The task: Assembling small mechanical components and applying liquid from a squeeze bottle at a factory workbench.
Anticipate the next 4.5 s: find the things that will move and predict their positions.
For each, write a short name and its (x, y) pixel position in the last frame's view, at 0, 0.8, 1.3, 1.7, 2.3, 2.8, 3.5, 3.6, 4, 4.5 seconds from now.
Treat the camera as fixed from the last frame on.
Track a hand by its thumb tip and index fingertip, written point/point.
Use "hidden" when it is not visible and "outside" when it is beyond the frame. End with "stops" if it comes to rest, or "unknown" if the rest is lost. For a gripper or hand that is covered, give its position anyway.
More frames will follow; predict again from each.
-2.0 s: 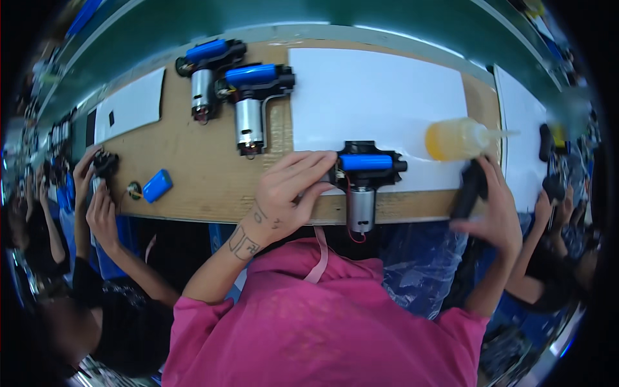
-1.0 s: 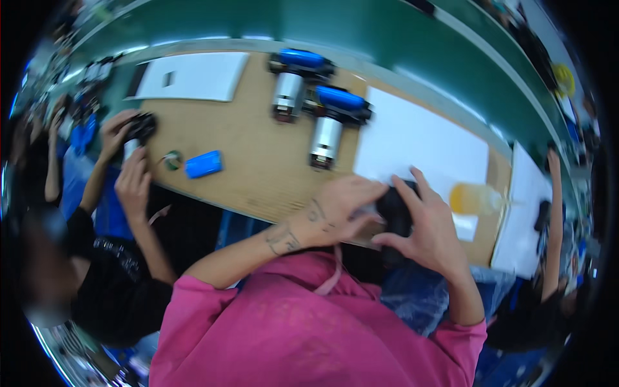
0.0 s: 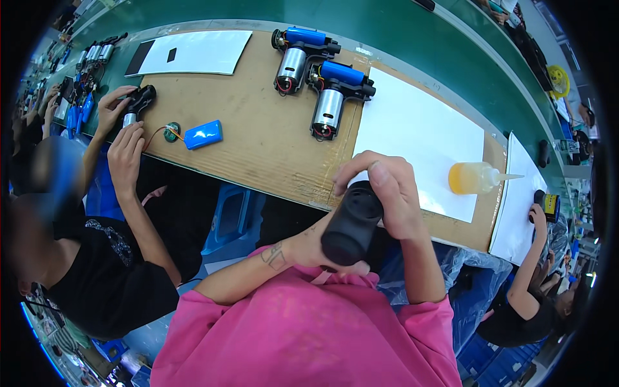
squeeze bottle of yellow liquid: (475, 178) (475, 178) (475, 178) (475, 178) (475, 178) (475, 178) (471, 179) (475, 182) (454, 208) (441, 210)
black plastic housing shell: (354, 223) (339, 236) (402, 219) (485, 280) (513, 218) (513, 202) (507, 203) stops
motor assembly with blue battery: (336, 91) (336, 91) (336, 91) (336, 91) (336, 91) (339, 88) (396, 173) stops
left hand: (361, 265)/(370, 224) (335, 179)/(363, 223) (386, 249)/(378, 241) (397, 347)/(393, 336) (397, 334)/(405, 331) (348, 135)/(345, 96) (361, 189)/(368, 156) (363, 180)/(373, 151) (361, 177)/(369, 151) (366, 175)/(371, 149)
right hand: (374, 161)/(350, 194) (349, 186)/(347, 211) (440, 192)/(429, 181) (485, 255)/(482, 247) (531, 217)/(522, 213) (490, 195)/(502, 181) (453, 181)/(470, 167) (456, 187)/(471, 174) (438, 234)/(471, 197) (440, 231)/(459, 204)

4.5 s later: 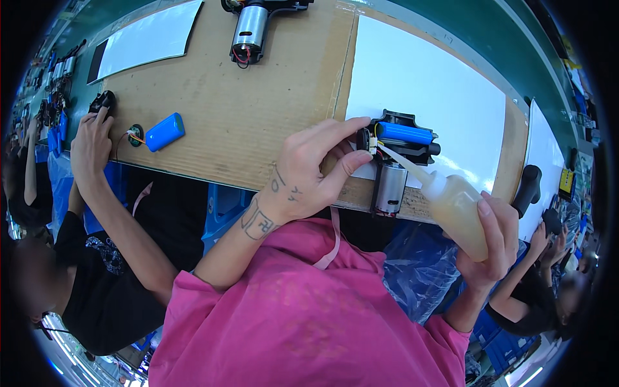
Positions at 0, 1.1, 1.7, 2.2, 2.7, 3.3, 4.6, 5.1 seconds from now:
squeeze bottle of yellow liquid: (458, 212) (460, 206) (452, 213) (534, 203) (488, 168) stops
black plastic housing shell: hidden hidden hidden hidden hidden hidden (497, 205) (452, 275)
left hand: (362, 157)/(367, 122) (363, 154)/(369, 120) (361, 154)/(366, 120) (363, 156)/(371, 122) (357, 159)/(374, 133) (332, 143)/(354, 119) (344, 142)/(361, 116) (361, 151)/(379, 121)
right hand: (454, 224)/(479, 198) (461, 220)/(466, 203) (457, 227)/(457, 215) (530, 219)/(538, 182) (463, 168)/(497, 151) (493, 249)/(492, 251) (470, 234)/(512, 193) (441, 295)/(477, 218)

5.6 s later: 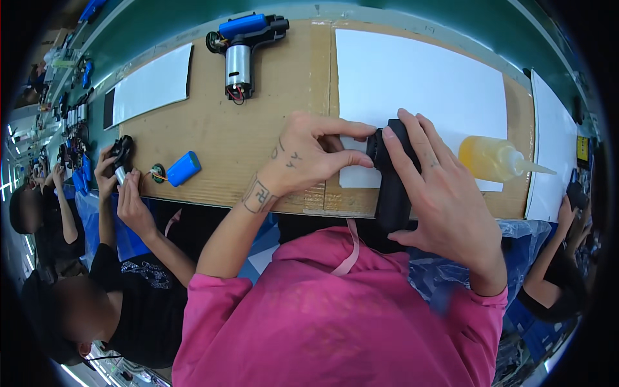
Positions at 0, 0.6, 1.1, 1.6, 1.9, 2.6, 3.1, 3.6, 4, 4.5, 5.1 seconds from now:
squeeze bottle of yellow liquid: (491, 159) (491, 159) (491, 159) (491, 159) (491, 159) (491, 159) (491, 159) (491, 159) (491, 159) (483, 154) (477, 181)
black plastic housing shell: (395, 172) (392, 165) (354, 242) (375, 240) (346, 192) (367, 251) (423, 188) (569, 199) (544, 147) (548, 157) (548, 157)
motor assembly with blue battery: (242, 45) (242, 45) (242, 45) (242, 45) (242, 45) (242, 45) (242, 45) (242, 45) (243, 42) (372, 126) (385, 160)
left hand: (363, 159)/(367, 132) (360, 158)/(365, 133) (393, 259)/(395, 218) (391, 255)/(390, 223) (326, 227)/(364, 200) (346, 164)/(403, 196) (369, 243)/(385, 200) (303, 278)/(220, 278) (254, 62)/(233, 23) (367, 165)/(376, 111) (347, 167)/(350, 132)
right hand: (409, 227)/(392, 133) (399, 204)/(388, 117) (356, 262)/(334, 212) (388, 194)/(367, 213) (486, 298)/(439, 244) (342, 207)/(355, 208) (376, 221)/(401, 175) (562, 175)/(565, 173) (536, 160)/(550, 160) (452, 160)/(474, 127) (463, 203)/(474, 151)

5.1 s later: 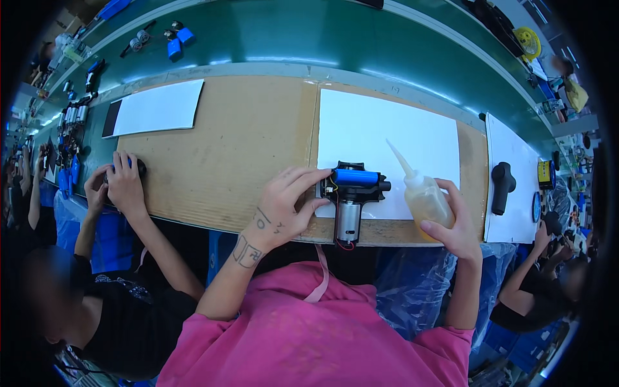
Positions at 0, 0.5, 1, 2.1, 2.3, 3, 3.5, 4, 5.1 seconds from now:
squeeze bottle of yellow liquid: (428, 204) (430, 206) (409, 230) (404, 231) (403, 234) (404, 233) (480, 167) (445, 172) (434, 178)
motor assembly with blue battery: (353, 193) (351, 193) (351, 192) (350, 191) (349, 191) (350, 192) (352, 192) (351, 193) (325, 187)
left hand: (322, 200)/(326, 171) (324, 204)/(322, 173) (324, 201)/(322, 174) (326, 200)/(321, 173) (326, 200)/(321, 173) (325, 197)/(320, 176) (321, 197)/(324, 169) (318, 198)/(327, 173) (289, 185)/(300, 161)
right hand: (420, 226)/(428, 185) (424, 235)/(443, 189) (424, 240)/(430, 217) (421, 239)/(416, 225) (421, 243)/(416, 229) (420, 242)/(419, 228) (496, 184)/(478, 159) (427, 178)/(446, 147) (464, 289)/(461, 289)

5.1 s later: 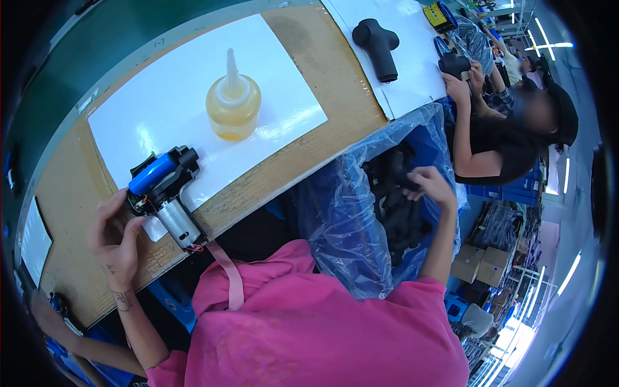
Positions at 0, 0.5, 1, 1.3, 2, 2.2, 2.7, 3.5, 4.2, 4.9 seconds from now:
motor assembly with blue battery: (164, 193) (175, 188) (177, 185) (174, 186) hidden hidden hidden hidden hidden hidden
black plastic housing shell: (402, 180) (344, 100) (323, 110) (327, 120) (166, 202) (168, 201) (175, 199) (181, 286) (125, 239) (163, 290)
left hand: (136, 220)/(123, 195) (145, 216)/(130, 193) (150, 214)/(134, 188) (154, 211)/(138, 182) (154, 203)/(144, 176) (156, 203)/(145, 175) (159, 207)/(149, 179) (238, 285)/(215, 245) (119, 235)/(167, 228) (144, 239)/(218, 257)
right hand: (409, 178)/(405, 178) (370, 127)/(361, 104) (343, 161)/(311, 78) (351, 164)/(320, 79) (227, 235)/(139, 172) (227, 237)/(137, 176) (236, 248)/(145, 176) (121, 279)/(142, 283) (183, 183)/(162, 190) (123, 325)/(156, 264)

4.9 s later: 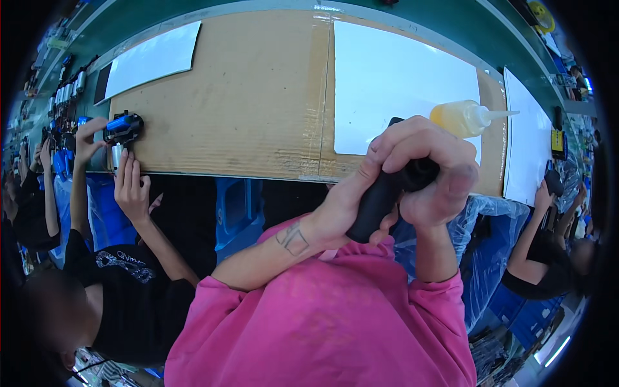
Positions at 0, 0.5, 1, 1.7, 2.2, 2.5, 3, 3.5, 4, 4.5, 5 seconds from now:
squeeze bottle of yellow liquid: (460, 119) (460, 119) (460, 119) (460, 119) (460, 119) (454, 110) (463, 132) (448, 162) (437, 161) (429, 151) (428, 146)
black plastic housing shell: (387, 189) (444, 197) (512, 150) (502, 143) (504, 143) (506, 144) stops
motor assembly with blue battery: outside outside outside (433, 9) (341, 75) (355, 115) (339, 121) (361, 123) stops
left hand: (361, 143)/(399, 200) (406, 234)/(409, 200) (392, 107)/(394, 94) (445, 34)/(445, 24) (341, 139)/(352, 118) (361, 175)/(371, 151) (369, 188)/(372, 153) (325, 133)/(321, 94) (323, 135)/(316, 108) (323, 131)/(318, 105) (322, 130)/(317, 106)
right hand: (473, 177)/(392, 167) (474, 190)/(481, 168) (530, 153)/(525, 149) (515, 155)/(519, 153) (510, 128)/(519, 119) (465, 95)/(452, 73) (452, 159)/(468, 111) (440, 190)/(459, 139) (450, 175)/(450, 137) (447, 167)/(433, 134) (448, 162)/(433, 129)

